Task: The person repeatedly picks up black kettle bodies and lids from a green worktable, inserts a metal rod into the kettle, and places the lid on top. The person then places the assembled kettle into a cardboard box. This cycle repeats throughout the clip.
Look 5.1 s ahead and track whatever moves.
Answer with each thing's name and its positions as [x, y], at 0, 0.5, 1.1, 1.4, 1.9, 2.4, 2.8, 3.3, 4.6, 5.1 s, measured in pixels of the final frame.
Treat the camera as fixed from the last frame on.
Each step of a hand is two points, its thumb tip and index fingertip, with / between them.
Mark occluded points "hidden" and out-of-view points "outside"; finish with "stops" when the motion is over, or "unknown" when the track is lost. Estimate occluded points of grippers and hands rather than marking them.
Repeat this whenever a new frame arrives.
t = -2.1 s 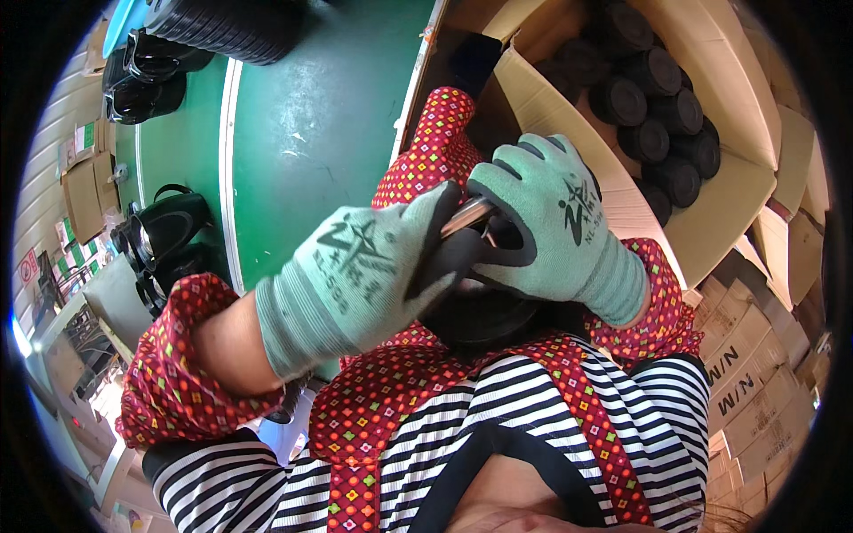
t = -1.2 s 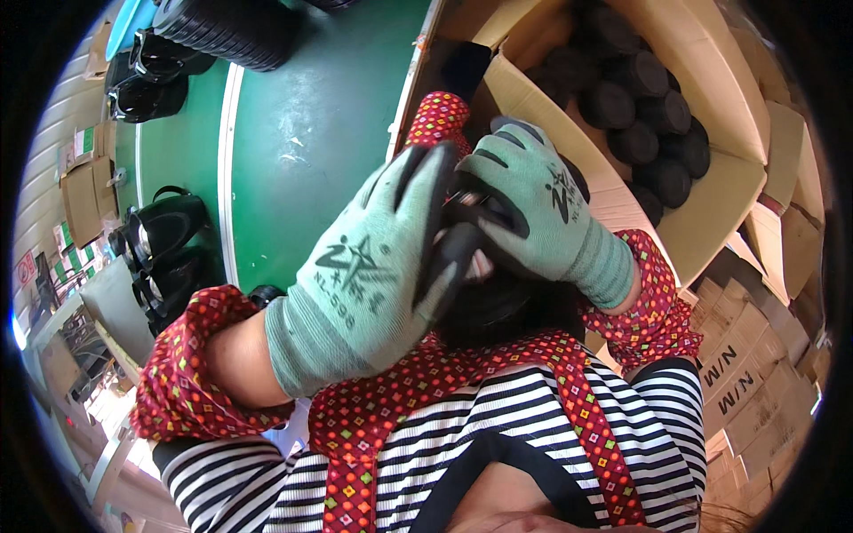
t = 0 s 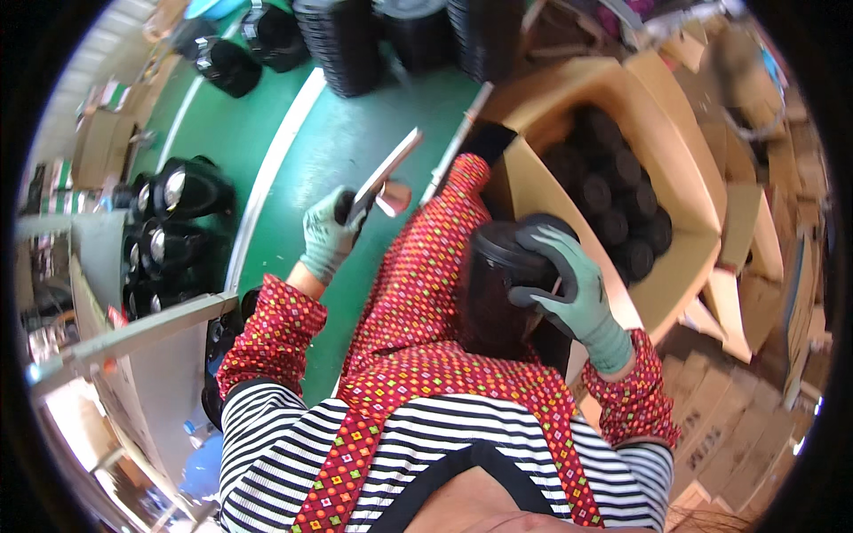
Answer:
metal T-handle tool: [386, 177] [347, 210] stops
glossy black kettle: [504, 293] [411, 197] [254, 86] [248, 79] stops
glossy black kettle: [191, 189] [191, 189] [191, 189] [191, 189] [191, 189] [191, 189] [191, 189] [191, 189] [432, 181] [442, 252]
tall stack of black lids: [486, 33] [486, 33] [486, 33] [509, 5] outside [479, 13] [417, 48] [386, 41] [411, 64] [411, 64]
round black lid: hidden outside outside outside outside outside outside [350, 4] [394, 3] [394, 3]
left hand: [367, 206]/[356, 201] [389, 304]/[375, 233] [244, 105]/[247, 108] [287, 105]/[273, 99] [464, 31]/[460, 34] [467, 65]/[438, 50] [412, 112]/[392, 90] [426, 110]/[405, 78] [330, 317]/[316, 285] [378, 312]/[380, 239]
right hand: [516, 299]/[528, 240] [511, 136]/[480, 135] [501, 87]/[486, 99] [559, 45]/[545, 57] [543, 20]/[523, 20] [523, 54]/[511, 45] [463, 84]/[457, 73] [403, 69]/[375, 8] [387, 217]/[377, 178] [491, 277]/[459, 261]

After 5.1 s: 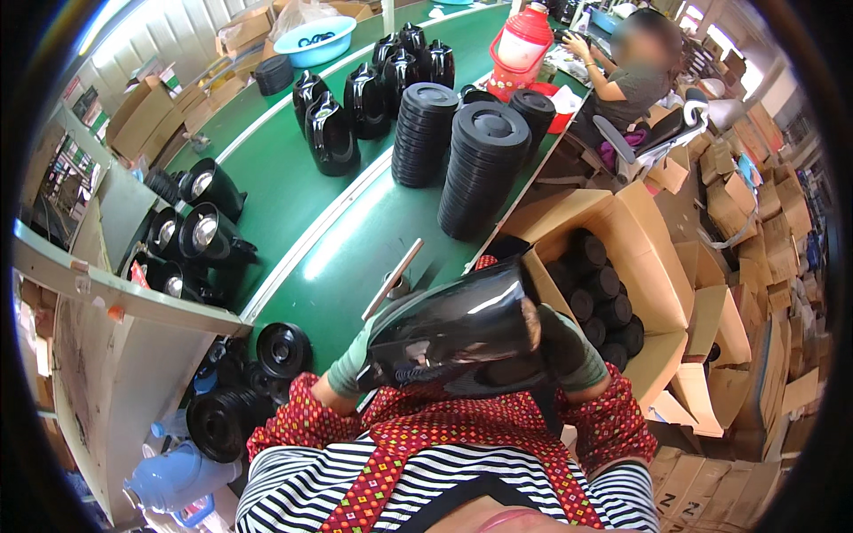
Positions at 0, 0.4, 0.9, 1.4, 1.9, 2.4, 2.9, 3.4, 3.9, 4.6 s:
glossy black kettle: [456, 330] [406, 328] [416, 318] [458, 343] [449, 330] [475, 328] [448, 367] [461, 372] [472, 366] [475, 349]
round black lid: [490, 127] [478, 129] [508, 149] [542, 338] [557, 346] [586, 361] [574, 386] [560, 400] [563, 376] [573, 363]
left hand: [426, 350]/[431, 296] [398, 329]/[403, 296] [394, 309]/[418, 286] [446, 328]/[471, 313] [437, 328]/[423, 280] [456, 329]/[453, 278] [449, 394]/[477, 361] [447, 370]/[470, 354] [445, 352]/[444, 320] [456, 342]/[451, 312]
right hand: [519, 329]/[493, 320] [452, 189]/[459, 141] [475, 179]/[485, 110] [525, 393]/[545, 294] [578, 312]/[546, 301] [619, 353]/[589, 283] [567, 421]/[609, 332] [547, 440]/[579, 354] [567, 356]/[544, 335] [582, 349]/[568, 313]

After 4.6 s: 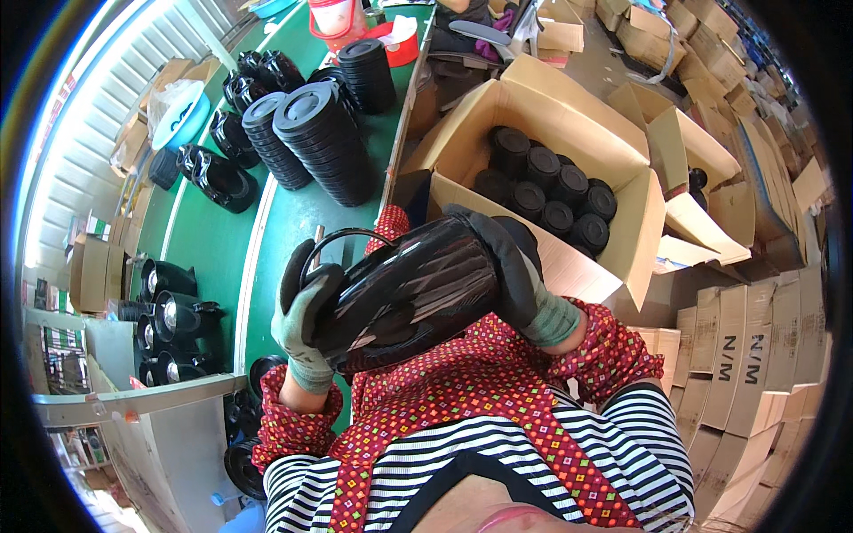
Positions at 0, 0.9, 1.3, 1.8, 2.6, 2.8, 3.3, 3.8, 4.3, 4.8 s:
glossy black kettle: [409, 290] [398, 312] [402, 307] [410, 300] [386, 301] [397, 312] [358, 316] hidden hidden hidden
round black lid: [492, 256] [463, 281] [471, 285] [496, 267] [476, 281] [476, 297] [508, 221] [392, 222] [371, 229] [344, 238]
round black lid: [265, 374] [265, 374] [265, 374] [265, 374] [265, 374] [265, 374] [265, 374] [265, 374] [265, 374] [292, 362]
left hand: [354, 294]/[327, 270] [388, 332]/[386, 296] [392, 311]/[408, 295] [360, 300]/[338, 277] [351, 309]/[329, 271] [377, 327]/[363, 279] [344, 316]/[361, 281] unknown
right hand: [480, 237]/[452, 210] [469, 308]/[461, 214] [476, 337]/[454, 230] [481, 248]/[456, 237] [493, 227]/[436, 239] [478, 315]/[447, 214] [483, 243]/[477, 147] [352, 223]/[382, 181] [298, 298]/[271, 261] [290, 337]/[293, 328]

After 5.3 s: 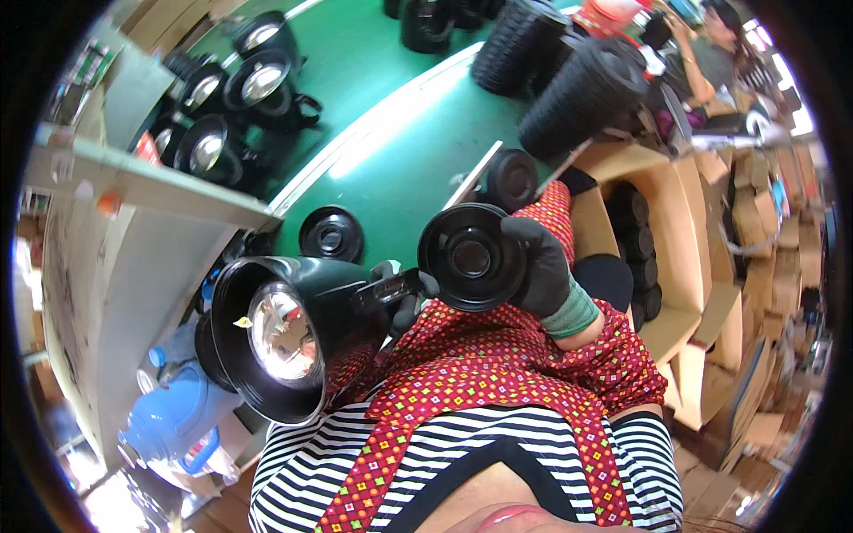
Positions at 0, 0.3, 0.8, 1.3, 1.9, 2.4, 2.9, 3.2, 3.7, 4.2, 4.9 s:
glossy black kettle: hidden hidden [477, 275] [536, 275] [560, 282] [559, 280] [537, 262] [556, 272] [536, 278] [591, 274] [607, 289]
round black lid: [471, 256] [547, 271] [641, 300] [642, 300] [662, 314] [670, 325] [633, 300] [612, 303] [637, 319] [643, 310] [656, 264]
right hand: [509, 224]/[474, 217] [595, 244]/[541, 222] [621, 335]/[645, 251] [625, 324]/[637, 255] [641, 312]/[644, 240] [616, 366]/[667, 277] [597, 313]/[629, 265] [625, 269]/[595, 237] [589, 369]/[638, 292] [614, 285]/[620, 259] [644, 263]/[631, 237]

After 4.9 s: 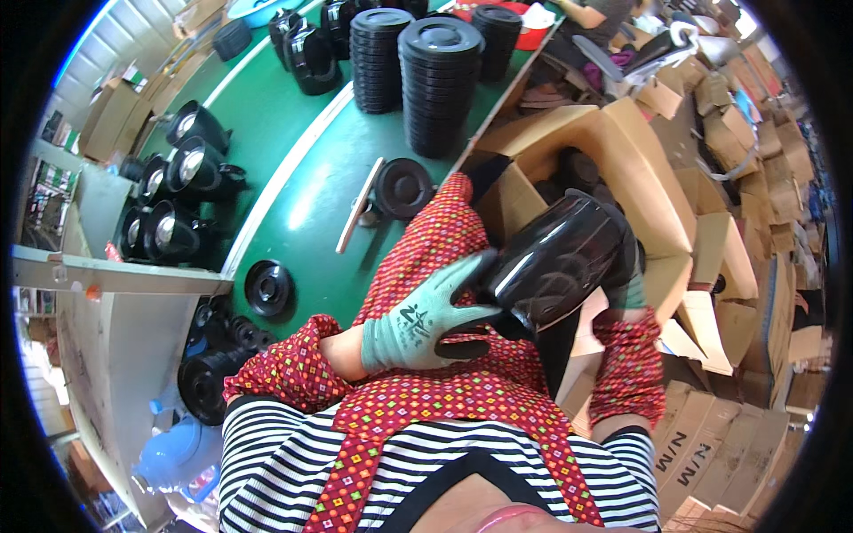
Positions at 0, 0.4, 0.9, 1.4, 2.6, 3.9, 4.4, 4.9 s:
metal T-handle tool: [360, 205] [360, 205] [385, 179] [526, 216] [543, 231] [508, 192] [342, 266] [336, 256]
glossy black kettle: [553, 264] [490, 294] [475, 292] [530, 258] [530, 258] [530, 258] [496, 222] [283, 113]
round black lid: [600, 216] [515, 244] [493, 259] [560, 206] [547, 220] [537, 220] [545, 165] hidden
left hand: [472, 350]/[497, 310] [348, 244]/[330, 203] [349, 235]/[347, 199] [535, 214]/[545, 181] [534, 219]/[531, 245] [469, 196]/[470, 180] [350, 299]/[320, 259] [275, 147]/[280, 148]
right hand: [589, 220]/[567, 197] [492, 233]/[477, 227] [493, 203]/[515, 181] [544, 187]/[533, 166] [531, 234]/[524, 203] [553, 245]/[564, 185] [556, 200]/[550, 179] [419, 214]/[411, 193]

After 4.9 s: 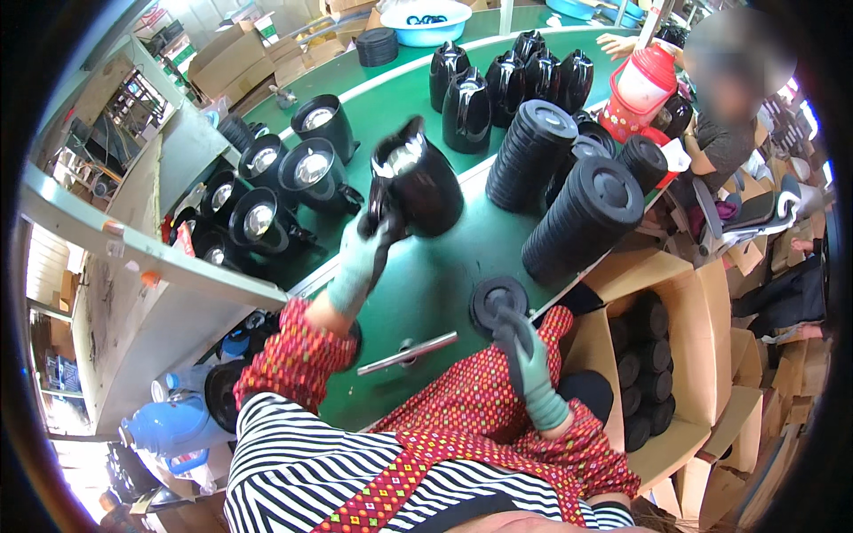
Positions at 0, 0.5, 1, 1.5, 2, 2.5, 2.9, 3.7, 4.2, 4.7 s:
glossy black kettle: [417, 183] [385, 103] [412, 99] stops
glossy black kettle: [317, 173] [317, 173] [313, 175] [443, 257] [481, 397] [385, 403] [409, 367] [470, 389] [517, 395] [525, 419]
round black lid: [498, 304] [498, 304] [498, 304] [498, 304] [498, 304] [489, 302] [478, 308] [539, 404] [588, 415] [592, 449]
left hand: [396, 212]/[399, 212] [396, 104]/[384, 110] [332, 191]/[309, 171] [412, 310]/[409, 291] [401, 329]/[396, 277] [381, 348]/[388, 314] [377, 347]/[389, 319] [457, 368]/[481, 362] [473, 391]/[486, 352] [477, 408]/[490, 352]
right hand: [506, 336]/[506, 312] [490, 363]/[487, 340] [480, 359]/[483, 337] [443, 263]/[481, 237] [545, 447]/[524, 350] [467, 321]/[480, 278] [479, 314]/[485, 276] [524, 447]/[570, 364] [593, 432]/[602, 375] [608, 469]/[626, 388]

